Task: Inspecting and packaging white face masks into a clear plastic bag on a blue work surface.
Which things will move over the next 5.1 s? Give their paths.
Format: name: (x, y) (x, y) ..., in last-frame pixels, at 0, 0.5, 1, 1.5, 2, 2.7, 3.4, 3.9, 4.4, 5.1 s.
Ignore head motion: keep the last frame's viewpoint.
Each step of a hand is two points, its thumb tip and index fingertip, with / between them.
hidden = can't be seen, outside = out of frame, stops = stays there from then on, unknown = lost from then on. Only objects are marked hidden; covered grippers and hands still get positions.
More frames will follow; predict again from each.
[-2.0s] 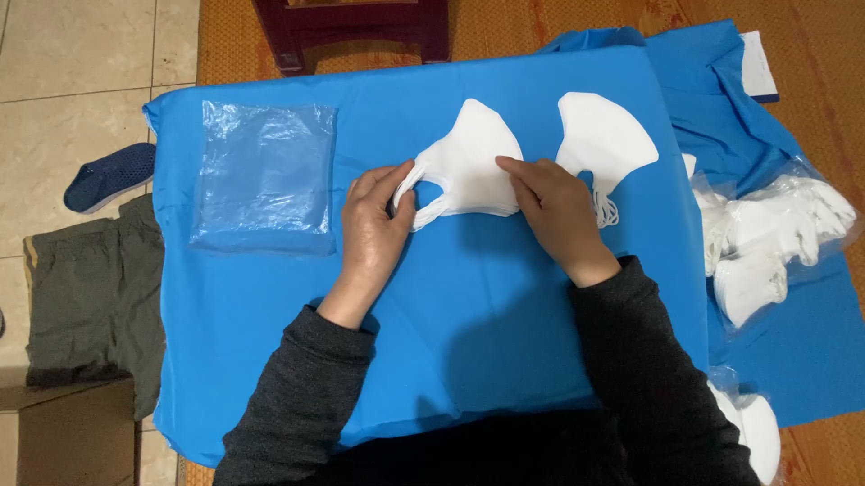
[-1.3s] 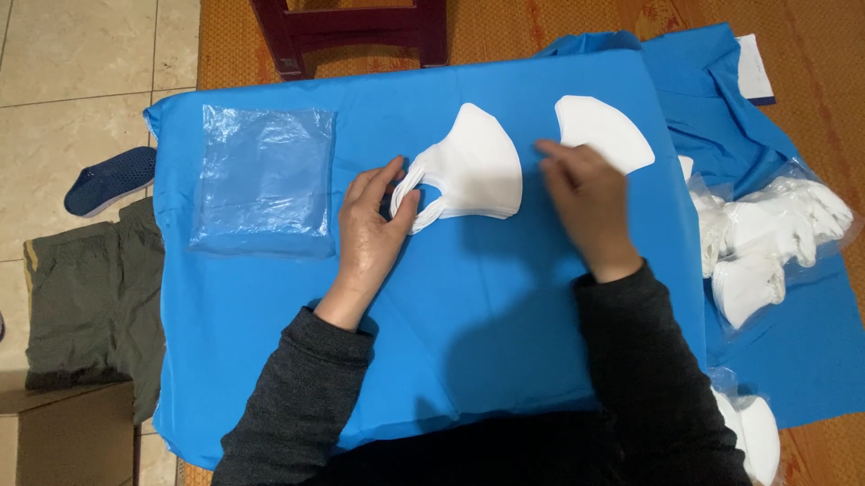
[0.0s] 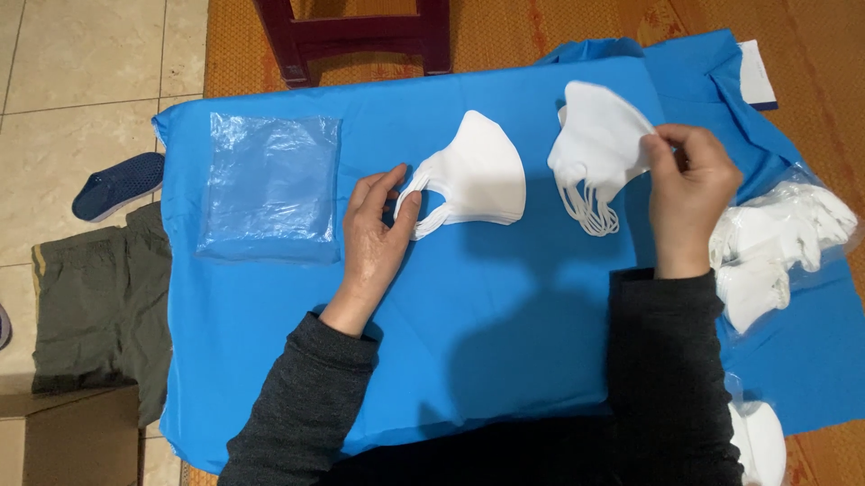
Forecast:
white folded face mask: (600, 136) (535, 153) (479, 162) (472, 172) (474, 167) (474, 167) (474, 167) (474, 167) (474, 167) hidden
white folded face mask: hidden (604, 145) (604, 145) (604, 145) (604, 145) (598, 149) (598, 144) (595, 153) (502, 189) (477, 164)
left hand: (414, 197)/(403, 166) (443, 238)/(417, 149) (406, 191)/(403, 159) (428, 202)/(413, 165) (412, 198)/(413, 170) (415, 194)/(403, 164) (415, 194)/(404, 166) (420, 198)/(407, 165) (476, 242)/(439, 164) (409, 193)/(403, 161)
right hand: (654, 137)/(655, 133) (592, 169)/(597, 150) (530, 182)/(529, 146) (516, 189)/(501, 166) (517, 186)/(504, 165) (615, 164)/(646, 122) (616, 161)/(645, 121) (641, 145)/(639, 136) (557, 182)/(561, 167) (527, 169)/(524, 141)

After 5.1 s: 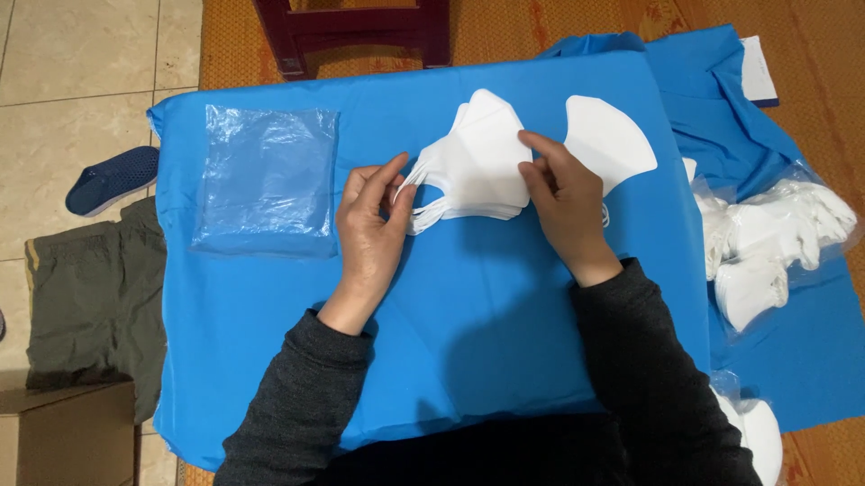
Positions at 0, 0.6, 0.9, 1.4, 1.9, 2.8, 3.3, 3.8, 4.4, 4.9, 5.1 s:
white folded face mask: (605, 142) (605, 142) (605, 142) (605, 142) (604, 140) (595, 153) (527, 172) (479, 154) (472, 166) stops
left hand: (408, 188)/(403, 156) (409, 195)/(409, 160) (411, 195)/(409, 162) (417, 191)/(404, 159) (417, 190)/(405, 160) (418, 194)/(407, 162) (468, 258)/(426, 149) (408, 187)/(402, 155) (405, 194)/(412, 164) (417, 193)/(398, 154) (416, 190)/(399, 152)
right hand: (527, 164)/(525, 136) (515, 175)/(503, 160) (520, 174)/(508, 156) (626, 152)/(663, 110) (618, 158)/(657, 116) (642, 141)/(641, 135) (585, 166)/(595, 150) (526, 169)/(527, 137) (520, 174)/(503, 160) (624, 165)/(653, 115) (625, 164)/(654, 120)

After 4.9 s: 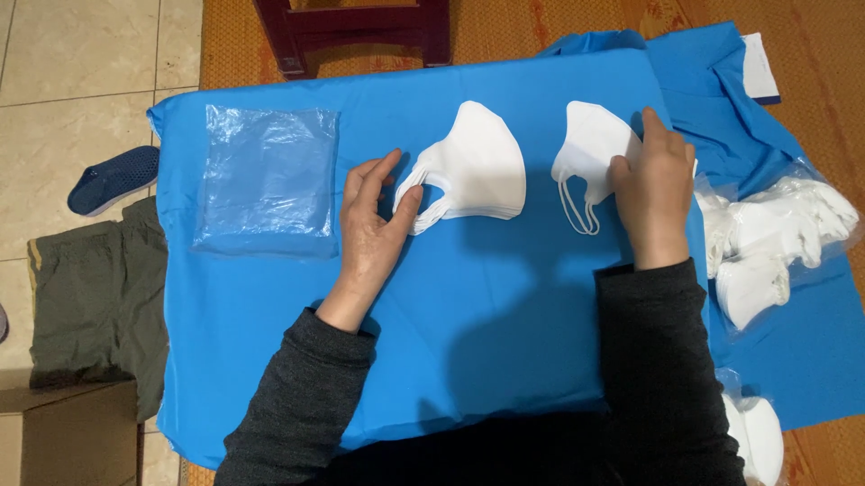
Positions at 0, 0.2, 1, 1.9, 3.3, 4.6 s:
stack of white face masks: (474, 167) (474, 167) (474, 167) (474, 167) (490, 177) (483, 221)
white folded face mask: (597, 147) (597, 143) (498, 160) (478, 159) hidden hidden
left hand: (417, 192)/(397, 153) (416, 189)/(398, 151) (451, 215)/(411, 149) (407, 189)/(397, 152) (482, 174)/(454, 162) (457, 227)/(446, 177)
right hand: (625, 163)/(653, 113) (625, 161)/(654, 117) (552, 169)/(553, 144) (525, 167)/(531, 126) (501, 194)/(537, 126) (473, 237)/(479, 163)

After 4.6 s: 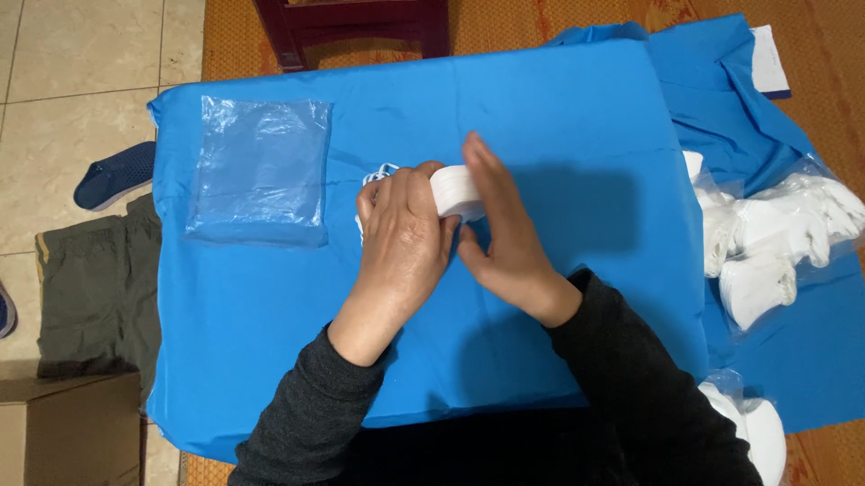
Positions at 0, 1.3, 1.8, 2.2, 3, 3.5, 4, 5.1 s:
stack of white face masks: (446, 193) (412, 232) (462, 250) (447, 263) (450, 263) (449, 265) (451, 279) (443, 253)
clear plastic bag: (261, 170) (261, 170) (261, 170) (261, 170) (269, 173) (290, 164) (377, 124) (428, 137)
left hand: (450, 218)/(438, 167) (417, 255)/(386, 202) (429, 297)/(417, 233) (405, 316)/(398, 270) (248, 233)/(244, 170) (252, 199)/(256, 174) (350, 180)/(352, 144) (407, 182)/(403, 166)
right hand: (465, 227)/(468, 151) (527, 189)/(502, 139) (494, 236)/(490, 154) (467, 246)/(460, 185) (471, 252)/(461, 194) (472, 253)/(461, 195) (471, 266)/(454, 212) (465, 239)/(445, 212)

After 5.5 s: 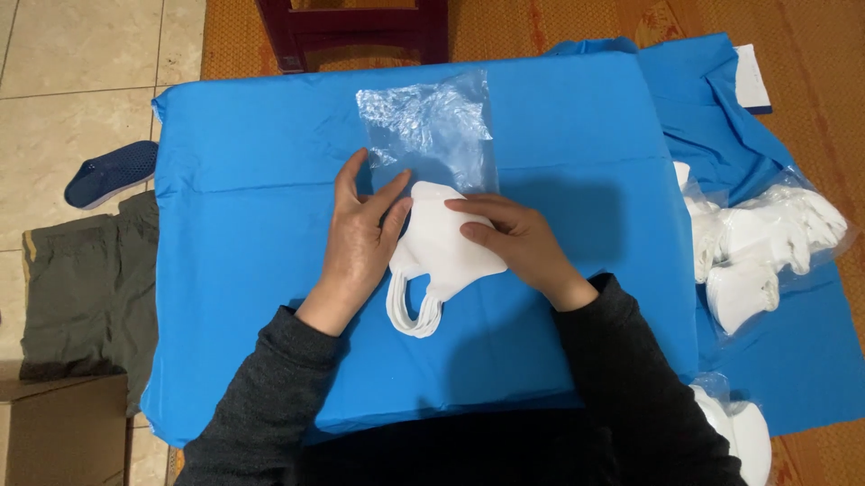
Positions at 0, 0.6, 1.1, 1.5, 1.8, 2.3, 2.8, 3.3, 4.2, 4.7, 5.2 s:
stack of white face masks: (443, 243) (448, 236) (445, 230) (438, 231) (433, 229) (429, 217) (434, 193) (424, 147) (409, 138) stops
clear plastic bag: (430, 140) (435, 145) (436, 148) (431, 148) (425, 149) (421, 150) (424, 153) (413, 150) (405, 152) (401, 152) (409, 153)
left hand: (404, 198)/(405, 172) (407, 227)/(410, 200) (419, 223)/(415, 201) (415, 228)/(409, 204) (412, 226)/(407, 202) (407, 212)/(402, 204) (387, 211)/(402, 203) (392, 223)/(405, 204) (379, 228)/(352, 178) (418, 208)/(427, 168) (422, 237)/(390, 200)
right hand: (466, 233)/(455, 204) (472, 220)/(466, 189) (466, 218)/(461, 189) (448, 285)/(450, 192) (472, 253)/(431, 201) (474, 223)/(407, 200) (470, 200)/(413, 175) (429, 166)/(385, 139) (443, 197)/(416, 141) (440, 210)/(424, 153) (452, 199)/(439, 150)

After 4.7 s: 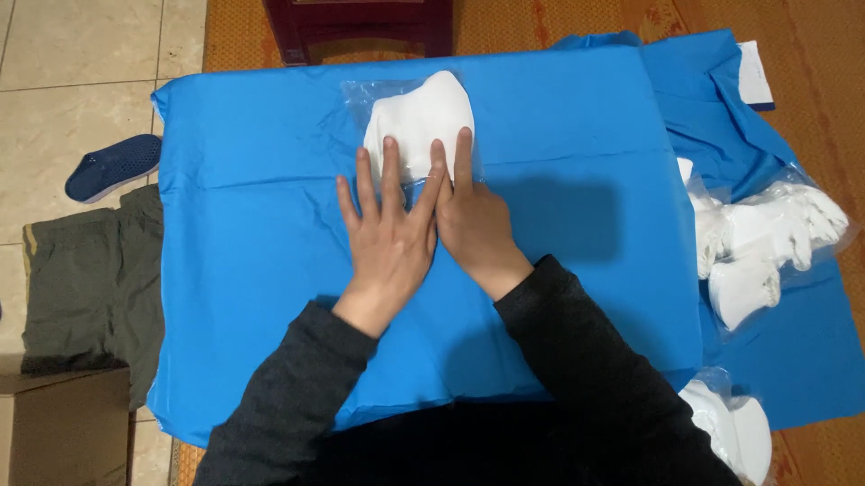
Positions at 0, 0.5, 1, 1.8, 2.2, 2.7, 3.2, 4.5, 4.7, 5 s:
stack of white face masks: (419, 130) (425, 129) (432, 134) (432, 134) (432, 134) (432, 134) (432, 134) (431, 153) (471, 191) (831, 303)
clear plastic bag: (415, 143) (421, 144) (424, 147) (428, 150) (429, 152) (430, 149) (428, 139) (425, 155) (463, 190) (825, 302)
left hand: (430, 200)/(441, 159) (433, 230)/(402, 191) (427, 187)/(412, 133) (409, 194)/(399, 152) (395, 191)/(401, 161) (400, 191)/(402, 182) (433, 231)/(405, 189) (426, 195)/(424, 176) (464, 247)/(461, 213) (489, 335)/(474, 261)
right hand: (451, 202)/(436, 145) (464, 192)/(452, 141) (441, 194)/(434, 154) (432, 228)/(415, 212) (433, 248)/(422, 231) (477, 231)/(460, 203) (478, 187)/(473, 187) (485, 171)/(501, 128) (524, 216)/(535, 161) (828, 350)/outside

